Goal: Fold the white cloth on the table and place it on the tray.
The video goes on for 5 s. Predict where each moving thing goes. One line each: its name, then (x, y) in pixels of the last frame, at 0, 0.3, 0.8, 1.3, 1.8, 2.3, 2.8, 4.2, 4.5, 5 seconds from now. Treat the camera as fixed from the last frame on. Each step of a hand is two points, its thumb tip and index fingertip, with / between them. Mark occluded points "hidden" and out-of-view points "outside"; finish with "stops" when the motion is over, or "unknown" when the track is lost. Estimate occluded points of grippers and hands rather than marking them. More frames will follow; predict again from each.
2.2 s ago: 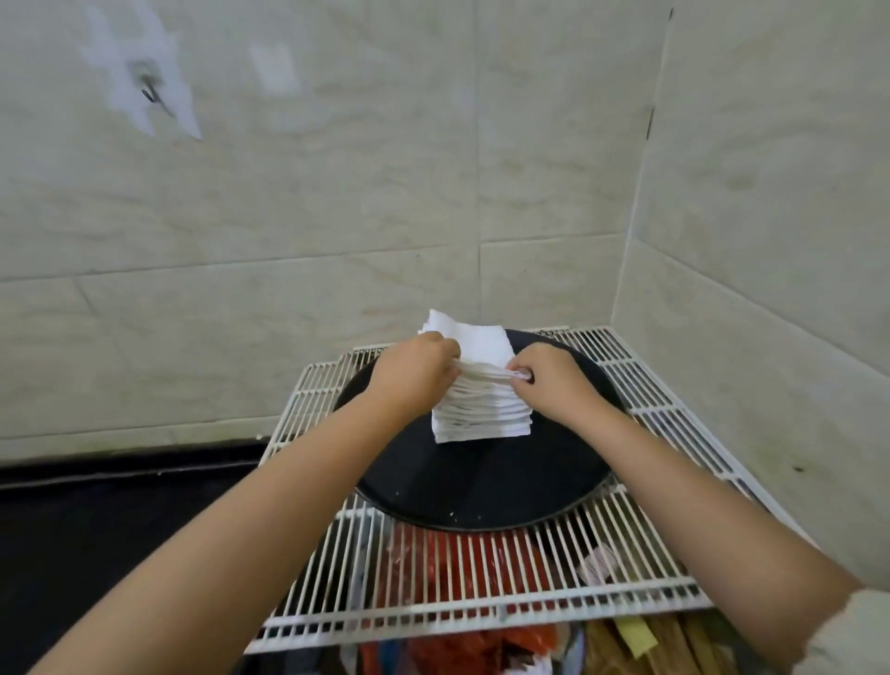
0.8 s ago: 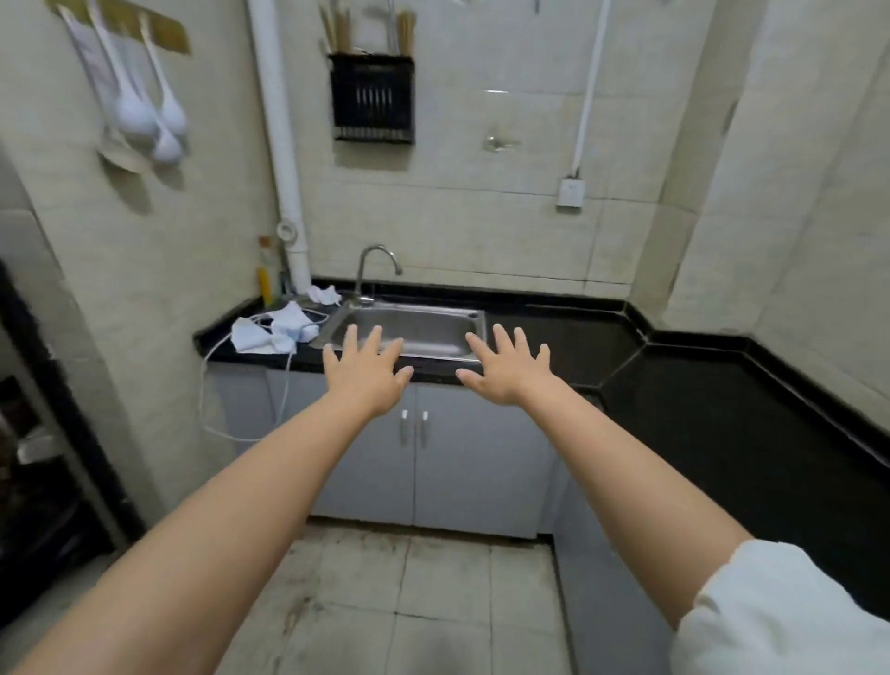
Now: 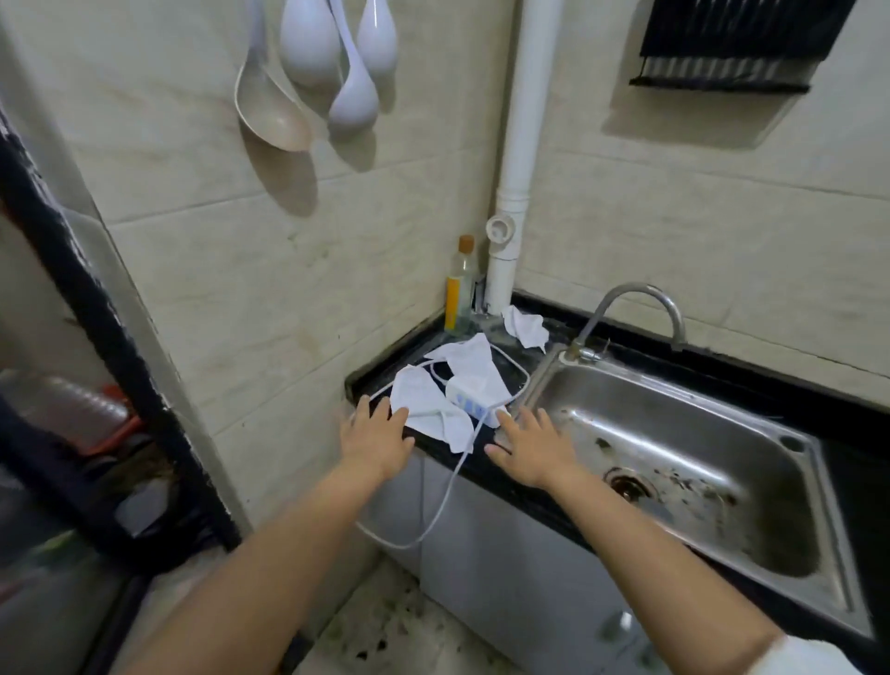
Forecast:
white cloth: (430, 408) (430, 408) (424, 394) (524, 401) outside hidden hidden hidden hidden hidden
left hand: (412, 430)/(403, 400) (415, 428)/(412, 410) (439, 453)/(445, 437) (507, 366)/(495, 379) outside unknown
right hand: (485, 444)/(497, 408) (444, 446)/(458, 438) (474, 421)/(473, 428) (585, 369)/(570, 375) outside unknown

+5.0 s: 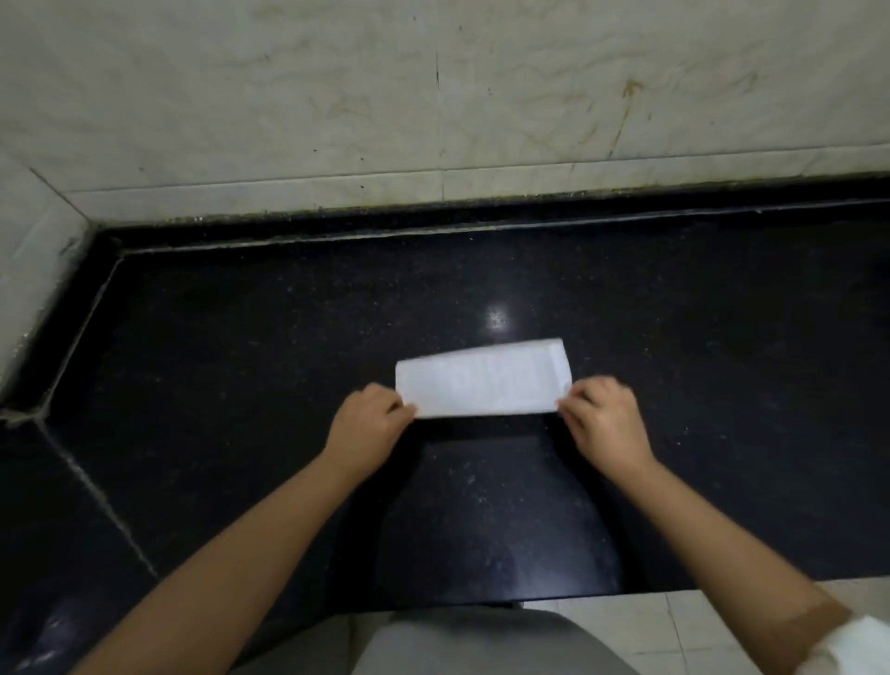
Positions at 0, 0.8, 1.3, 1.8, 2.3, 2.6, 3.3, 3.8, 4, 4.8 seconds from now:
white cloth: (484, 380) (481, 413) (486, 412) (420, 405) (433, 407) (437, 414) (690, 462) outside outside outside
left hand: (402, 416)/(400, 420) (415, 449)/(406, 465) (437, 412)/(415, 372) (381, 408)/(364, 372) (345, 440)/(336, 405) (386, 453)/(392, 442) (656, 446)/(642, 446) outside outside outside
right hand: (566, 414)/(570, 420) (562, 434)/(573, 424) (562, 437)/(577, 433) (445, 384)/(442, 377) (421, 482)/(404, 467) (483, 495)/(458, 464) (747, 461)/(725, 445) outside outside outside

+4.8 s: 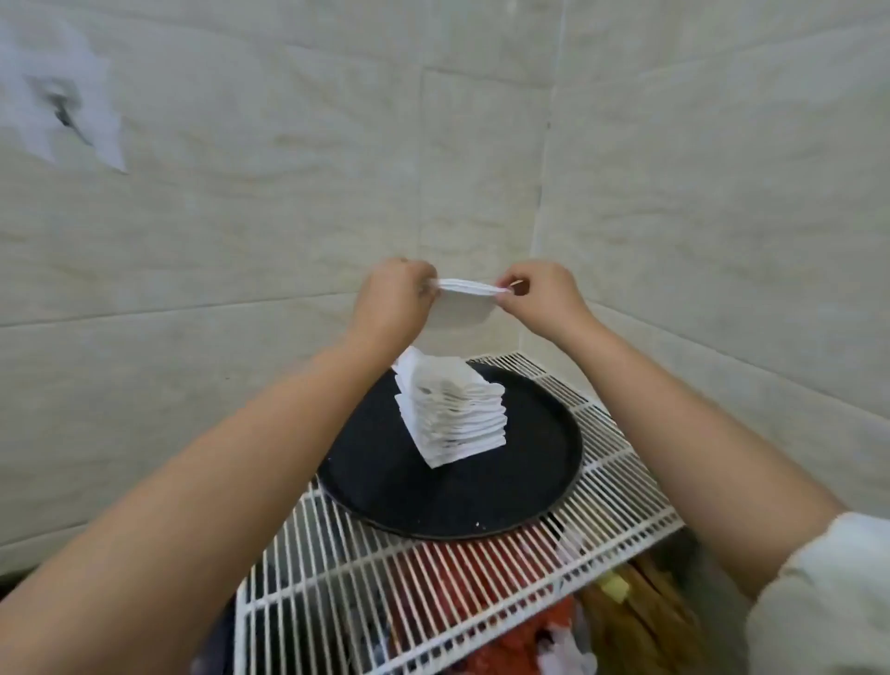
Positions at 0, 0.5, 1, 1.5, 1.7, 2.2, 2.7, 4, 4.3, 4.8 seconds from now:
white cloth: (464, 299) (478, 363) (481, 424) hidden hidden hidden hidden hidden hidden hidden
left hand: (433, 284)/(430, 281) (454, 377)/(441, 368) outside unknown
right hand: (500, 294)/(494, 291) (500, 390)/(493, 397) outside unknown

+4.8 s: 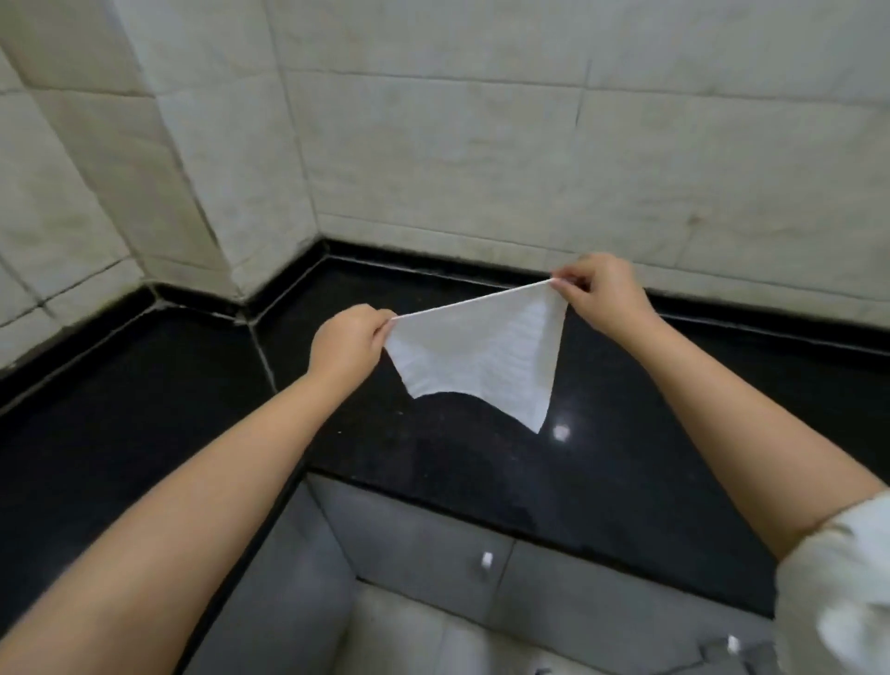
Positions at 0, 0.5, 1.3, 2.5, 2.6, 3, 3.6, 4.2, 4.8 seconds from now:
white cloth: (484, 348) (517, 428) (523, 428) (518, 404) (519, 400) (525, 406) (483, 384) (483, 391) (624, 419)
left hand: (389, 313)/(393, 316) (450, 445)/(443, 452) (471, 379)/(473, 380) (457, 419)/(453, 428) (466, 403)/(463, 411) (488, 393)/(482, 366) (433, 372)/(424, 364) (459, 409)/(462, 410) (583, 416)/(583, 415)
right hand: (556, 277)/(553, 281) (578, 474)/(576, 477) (584, 399)/(580, 399) (570, 439)/(573, 448) (580, 421)/(596, 417) (580, 433)/(595, 442) (464, 406)/(458, 405) (505, 462)/(497, 443) (654, 432)/(641, 426)

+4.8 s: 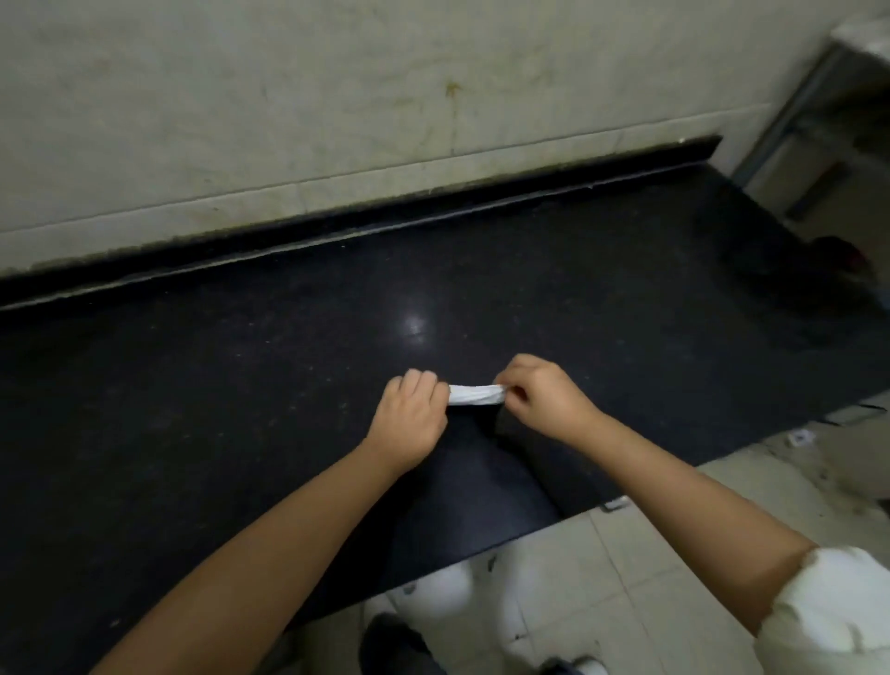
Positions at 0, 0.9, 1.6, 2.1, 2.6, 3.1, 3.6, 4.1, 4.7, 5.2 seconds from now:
white cloth: (476, 395) outside outside outside outside hidden hidden hidden hidden hidden
left hand: (431, 407)/(430, 403) outside outside outside outside unknown
right hand: (509, 387)/(492, 382) outside outside outside outside unknown

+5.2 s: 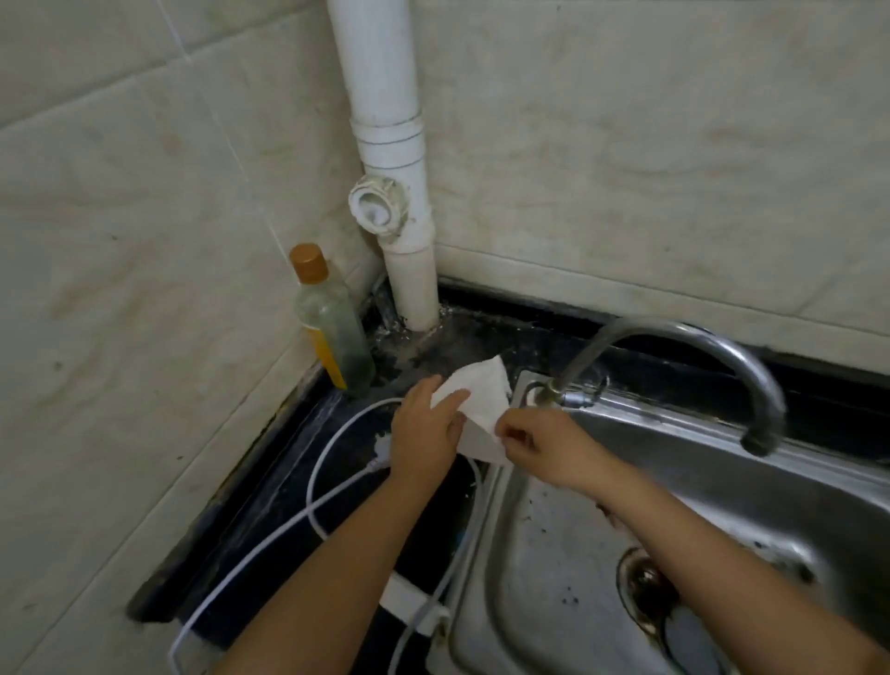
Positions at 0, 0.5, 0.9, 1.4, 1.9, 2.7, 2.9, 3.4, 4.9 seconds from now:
white cloth: (476, 401) outside hidden hidden hidden hidden hidden hidden hidden
left hand: (456, 413)/(458, 392) outside unknown

